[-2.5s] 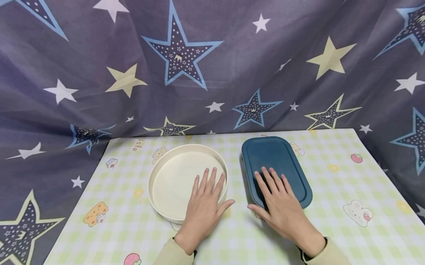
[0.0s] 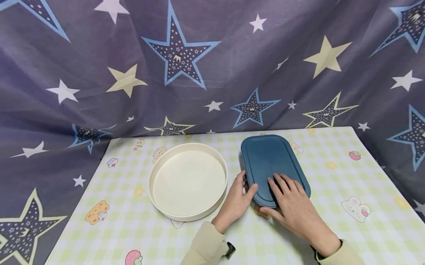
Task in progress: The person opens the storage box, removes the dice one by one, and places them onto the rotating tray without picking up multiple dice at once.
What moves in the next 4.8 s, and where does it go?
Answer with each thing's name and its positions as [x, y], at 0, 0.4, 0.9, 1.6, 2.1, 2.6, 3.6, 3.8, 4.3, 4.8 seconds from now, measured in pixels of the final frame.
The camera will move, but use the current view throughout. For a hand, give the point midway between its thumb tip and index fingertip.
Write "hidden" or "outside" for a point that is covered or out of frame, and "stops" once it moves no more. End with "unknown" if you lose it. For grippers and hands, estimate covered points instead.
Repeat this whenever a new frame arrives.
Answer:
teal storage box lid: [275, 169] [274, 169] [275, 169] [275, 167] [276, 164] [279, 161] [288, 155] [293, 154] [299, 154] [305, 154]
right hand: [259, 192] [258, 194] [259, 192] [262, 189] [268, 185] [273, 181] [290, 173] [296, 172] [304, 170] [316, 167]

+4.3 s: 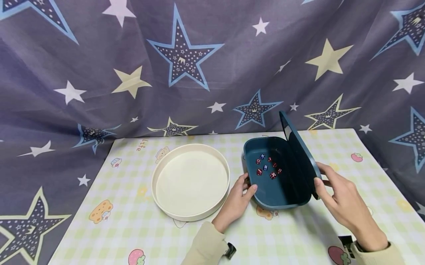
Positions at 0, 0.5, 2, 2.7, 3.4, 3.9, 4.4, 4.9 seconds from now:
teal storage box lid: [301, 155] [308, 154] [322, 164] [326, 165] [328, 167] [328, 170] [327, 173] [325, 175]
right hand: [306, 171] [319, 168] [340, 170] [346, 172] [345, 173] [348, 177] [349, 182] [344, 183]

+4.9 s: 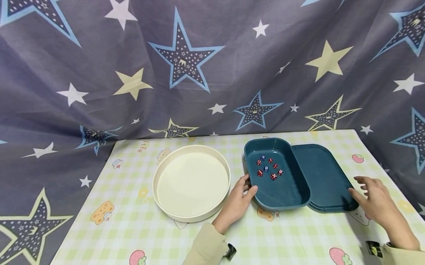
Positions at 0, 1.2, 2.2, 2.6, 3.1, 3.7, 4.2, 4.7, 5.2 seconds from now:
left hand: [246, 178] [237, 172] [184, 167] [167, 171] [148, 175] [149, 181] [152, 183] stops
right hand: [345, 183] [322, 163] [283, 152] [271, 152] [265, 149] [262, 152] [259, 159] [258, 163] [259, 166]

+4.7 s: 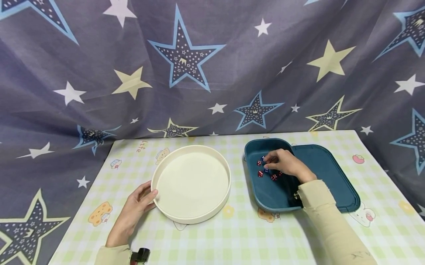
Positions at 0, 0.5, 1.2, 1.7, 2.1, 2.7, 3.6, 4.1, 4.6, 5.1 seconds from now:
blue die: [266, 170] [266, 168] [266, 169] [264, 164] [258, 160] [248, 155] [228, 158] [220, 161] [212, 165] [209, 171]
right hand: [259, 164] [259, 167] [260, 168] [257, 164] [251, 160] [242, 155] [222, 158] [214, 161] [207, 164] [204, 170]

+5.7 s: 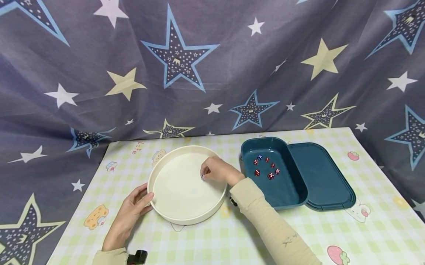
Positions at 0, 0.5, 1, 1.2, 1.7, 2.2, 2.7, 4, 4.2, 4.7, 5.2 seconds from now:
right hand: [198, 176] [200, 171] [206, 165] [209, 162] [219, 156] [229, 152] [238, 152] [247, 162] [248, 164] [248, 164] [244, 158]

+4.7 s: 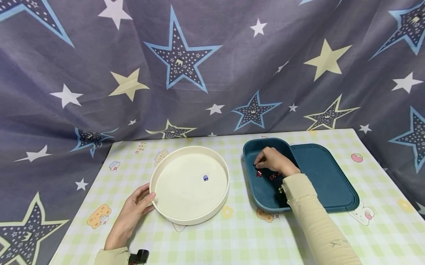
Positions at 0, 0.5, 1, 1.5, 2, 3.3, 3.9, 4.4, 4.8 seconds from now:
red die: [256, 164] [253, 158] [242, 154] [230, 154] [217, 159] [211, 177] stops
right hand: [250, 165] [246, 158] [236, 154] [224, 154] [211, 159] [203, 173] [208, 164] [218, 156] [227, 154]

